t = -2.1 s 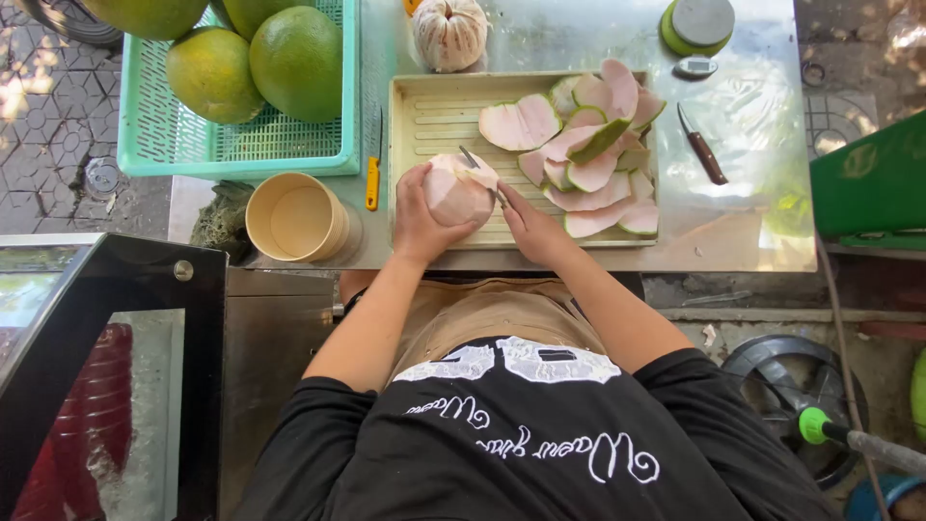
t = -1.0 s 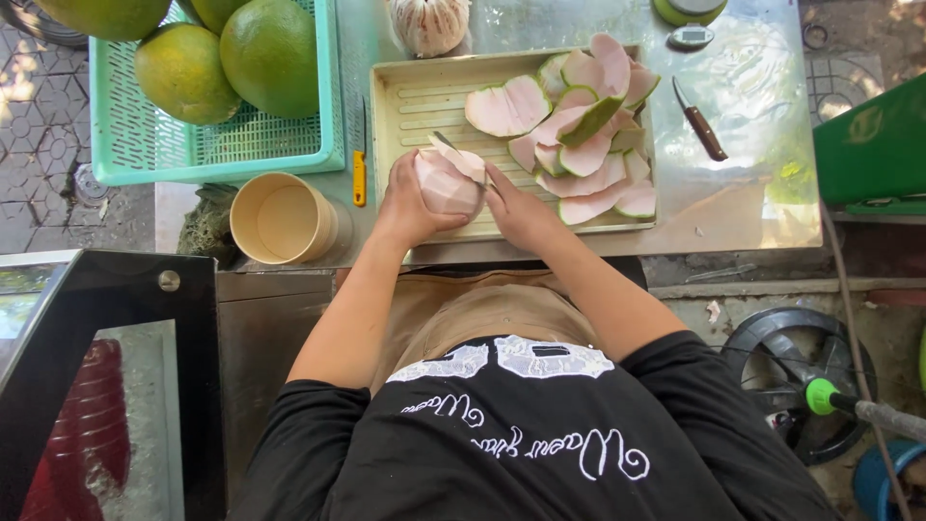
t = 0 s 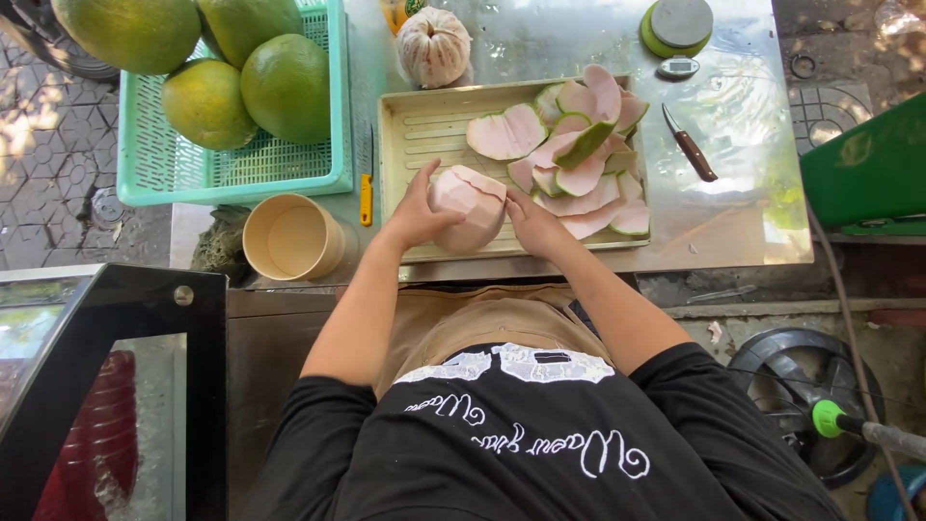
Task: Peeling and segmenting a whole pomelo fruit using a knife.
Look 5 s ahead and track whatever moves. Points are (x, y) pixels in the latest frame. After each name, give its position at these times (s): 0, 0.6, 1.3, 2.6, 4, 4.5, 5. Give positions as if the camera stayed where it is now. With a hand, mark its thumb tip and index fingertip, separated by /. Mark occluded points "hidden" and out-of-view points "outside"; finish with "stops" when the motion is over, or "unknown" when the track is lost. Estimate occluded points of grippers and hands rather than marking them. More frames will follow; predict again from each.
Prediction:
pomelo with pale pink pith: (467, 210) (440, 182) (428, 156) (468, 190) (427, 161) (428, 167) (449, 208)
large wooden-handled knife: (500, 189) (501, 178) (589, 139) (622, 196) stops
small curved paring knife: (687, 143) (687, 143) (687, 143) (645, 123) (442, 183) (495, 201) (450, 206)
left hand: (464, 225)/(440, 164) (438, 185)/(411, 150) (451, 180)/(408, 121) (496, 222)/(429, 161) (432, 149)/(401, 125) (421, 164)/(384, 138) (466, 255)/(426, 174)
right hand: (507, 202)/(502, 188) (502, 176)/(501, 189) (605, 149)/(584, 149) (648, 131)/(649, 115) (472, 198)/(449, 170) (518, 215)/(495, 189) (489, 208)/(457, 192)

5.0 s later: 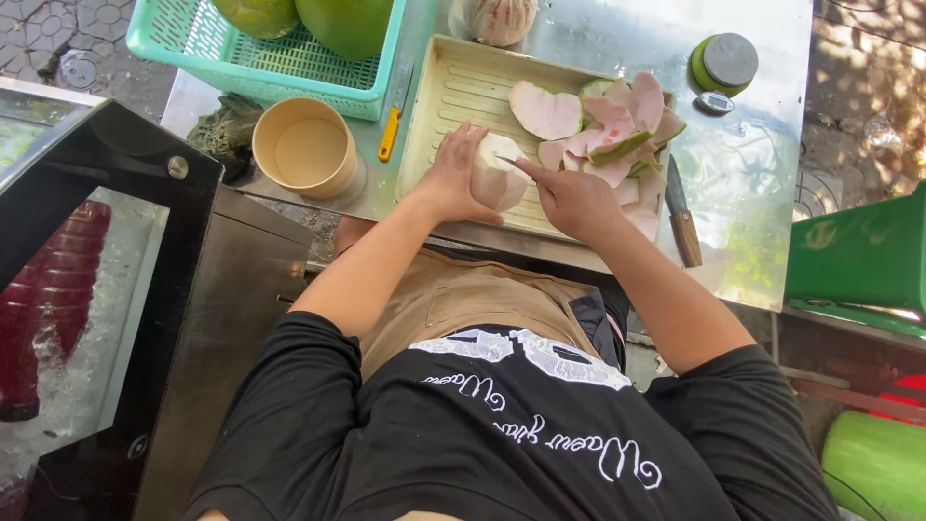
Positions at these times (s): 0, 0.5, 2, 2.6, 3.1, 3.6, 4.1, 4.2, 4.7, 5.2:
pomelo with pale pink pith: (495, 172) (498, 172) (502, 157) (494, 149) (481, 111) (476, 114) (501, 156) (500, 156) (485, 128) (471, 104)
small curved paring knife: (522, 166) (524, 173) (541, 162) (523, 167) (522, 138) (530, 161) (523, 153) (519, 155) (517, 147) (503, 145)
left hand: (493, 225)/(486, 129) (507, 207)/(484, 128) (477, 201)/(500, 121) (509, 188)/(471, 109) (495, 97)/(455, 82) (475, 90)/(443, 86) (504, 215)/(482, 114) (513, 212)/(473, 121) (494, 142)/(463, 84) (463, 71)/(445, 79)
right hand: (542, 185)/(517, 158) (538, 196)/(521, 167) (556, 187)/(537, 158) (535, 195)/(519, 161) (522, 166)/(519, 134) (538, 188)/(533, 157) (539, 183)/(523, 149) (536, 185)/(518, 151) (530, 182)/(519, 149) (511, 177)/(505, 144)

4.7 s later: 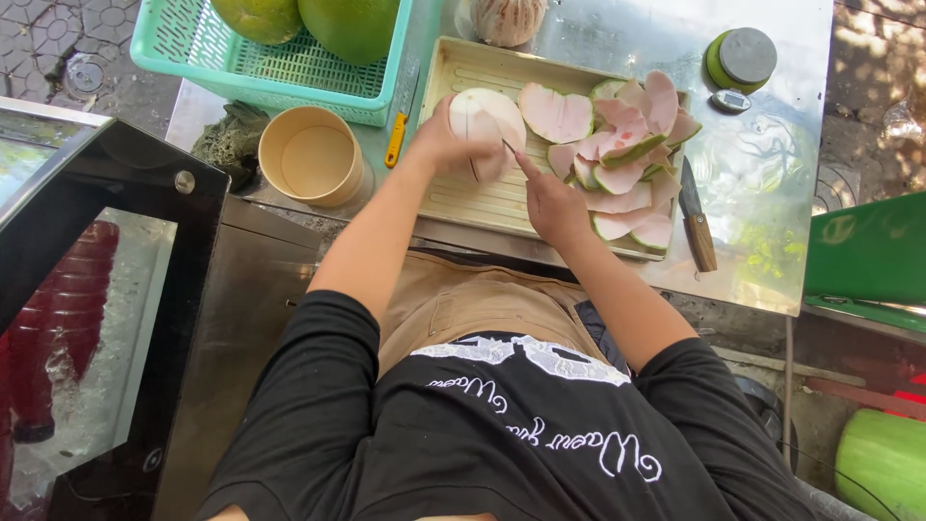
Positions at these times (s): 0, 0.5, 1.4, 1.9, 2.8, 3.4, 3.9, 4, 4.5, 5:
pomelo with pale pink pith: (483, 133) (469, 108) (498, 156) (483, 121) (498, 159) (495, 154) (465, 120) (464, 117) (473, 144) (486, 163)
small curved paring knife: (515, 155) (502, 151) (514, 153) (522, 152) (532, 161) (512, 151) (503, 138) (502, 138) (544, 160) (507, 162)
left hand: (493, 148)/(460, 89) (460, 76)/(441, 83) (505, 199)/(482, 114) (493, 117)/(460, 86) (485, 199)/(489, 117) (510, 190)/(470, 115) (469, 100)/(432, 90) (466, 96)/(424, 86) (470, 157)/(447, 93) (509, 209)/(467, 116)
right hand: (529, 188)/(518, 155) (510, 182)/(504, 148) (530, 184)/(516, 151) (526, 185)/(525, 151) (550, 191)/(537, 158) (535, 179)/(514, 150) (512, 176)/(510, 139) (510, 176)/(508, 140) (552, 184)/(549, 153) (530, 187)/(510, 160)

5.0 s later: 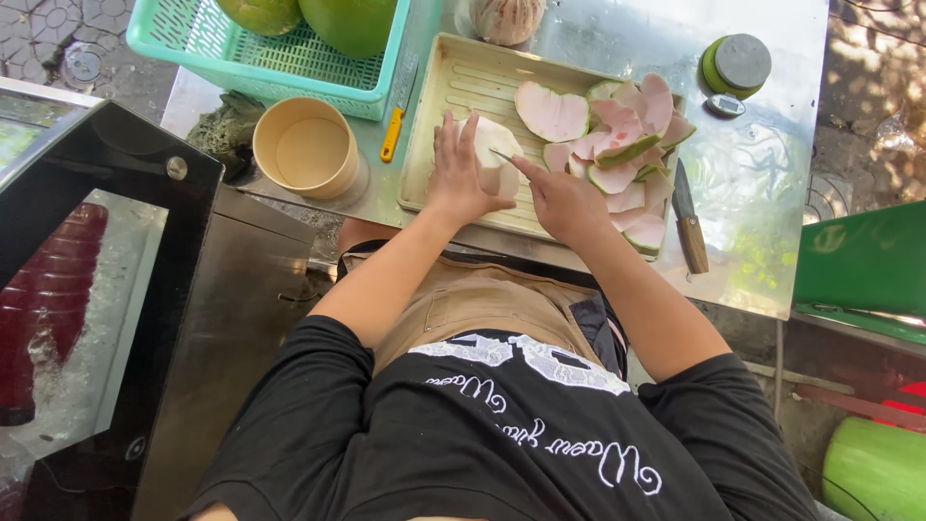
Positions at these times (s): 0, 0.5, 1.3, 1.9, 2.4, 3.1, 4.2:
pomelo with pale pink pith: (489, 161) (472, 127) (465, 110) (495, 158) (476, 209) (489, 234) (488, 250)
small curved paring knife: (511, 161) (514, 148) (499, 154) (554, 192) (535, 256) (542, 236) (519, 254)
left hand: (511, 208)/(471, 113) (483, 133)/(452, 78) (460, 71)/(462, 93) (504, 203)/(480, 129) (481, 260)/(430, 193) (487, 259)/(498, 189) (469, 274)/(530, 213)
right hand: (533, 186)/(514, 158) (523, 179)/(516, 142) (506, 186)/(506, 153) (555, 208)/(549, 207) (537, 270)/(532, 274) (553, 254)/(547, 235) (527, 260)/(497, 238)

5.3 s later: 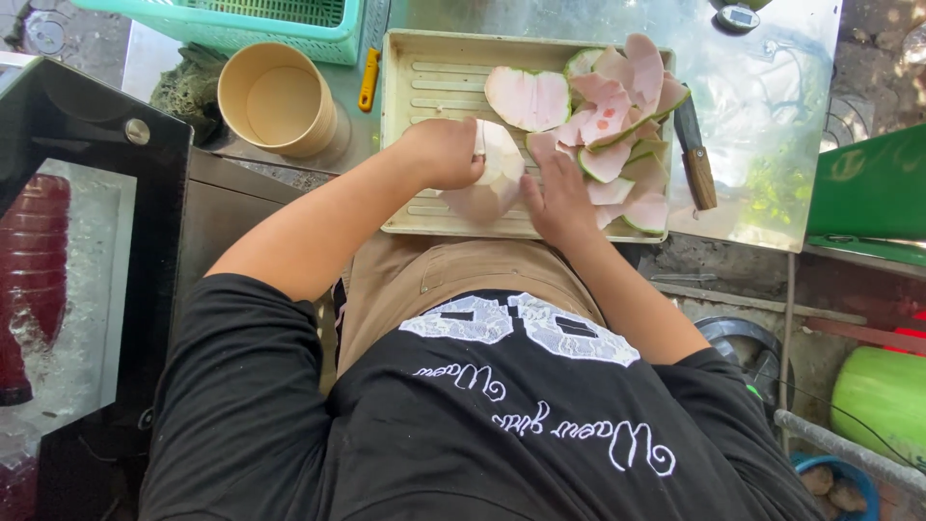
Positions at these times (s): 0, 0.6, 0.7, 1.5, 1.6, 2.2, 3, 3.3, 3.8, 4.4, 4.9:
pomelo with pale pink pith: (485, 172) (478, 165) (478, 163) (466, 169) (464, 164) (470, 176) (469, 202) (475, 211) (468, 205) (468, 186) (465, 195)
torn strip of pink pith: hidden hidden hidden hidden hidden (443, 136) (453, 140) (429, 118) (591, 95) (584, 107) (584, 107)
left hand: (478, 161)/(461, 138) (470, 161)/(462, 118) (481, 149)/(463, 113) (465, 134)/(467, 134) (453, 127)/(452, 128) (429, 140)/(423, 131) (433, 139)/(432, 122) (412, 93)/(404, 91) (579, 104)/(558, 66) (463, 184)/(472, 147) (460, 191)/(453, 164)
right hand: (526, 181)/(538, 151) (466, 212)/(510, 128) (467, 212)/(514, 132) (443, 187)/(490, 96) (446, 191)/(481, 107) (467, 225)/(492, 151) (461, 240)/(461, 176) (465, 254)/(459, 187) (442, 222)/(453, 161) (457, 221)/(483, 139) (453, 232)/(471, 157)

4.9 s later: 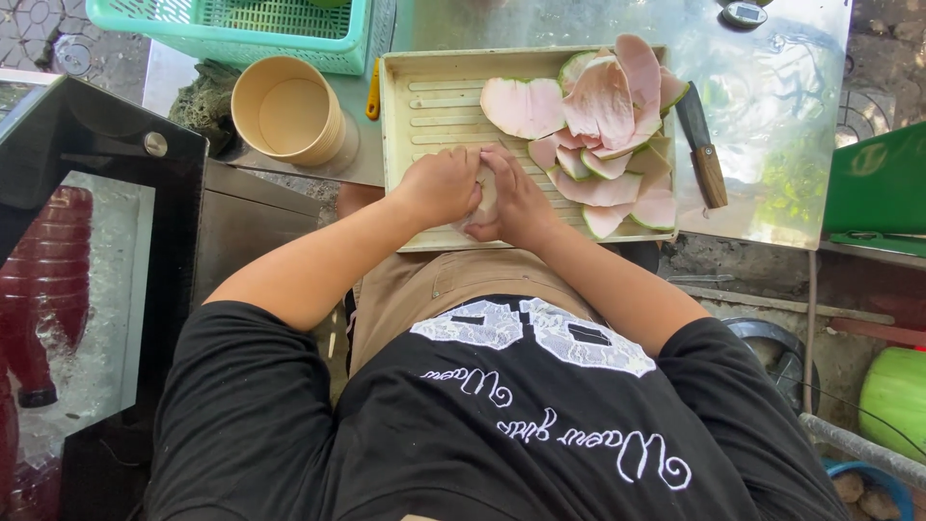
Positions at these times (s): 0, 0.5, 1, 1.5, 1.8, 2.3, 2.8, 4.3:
pomelo with pale pink pith: (479, 192) (472, 195) (468, 192) (459, 196) (459, 198) (455, 193) (480, 189) (481, 189)
small curved paring knife: hidden hidden hidden hidden (514, 163) (514, 163) hidden (523, 195)
left hand: (474, 189)/(467, 163) (470, 175)/(466, 161) (462, 182)/(460, 162) (457, 175)/(443, 163) (438, 198)/(432, 200) (435, 185)/(415, 191) (480, 166)/(472, 132) (503, 232)/(487, 170)
right hand: (468, 230)/(485, 155) (468, 226)/(479, 151) (465, 230)/(480, 146) (466, 225)/(466, 145) (472, 236)/(449, 160) (463, 234)/(438, 160) (519, 188)/(521, 179) (530, 204)/(513, 161)

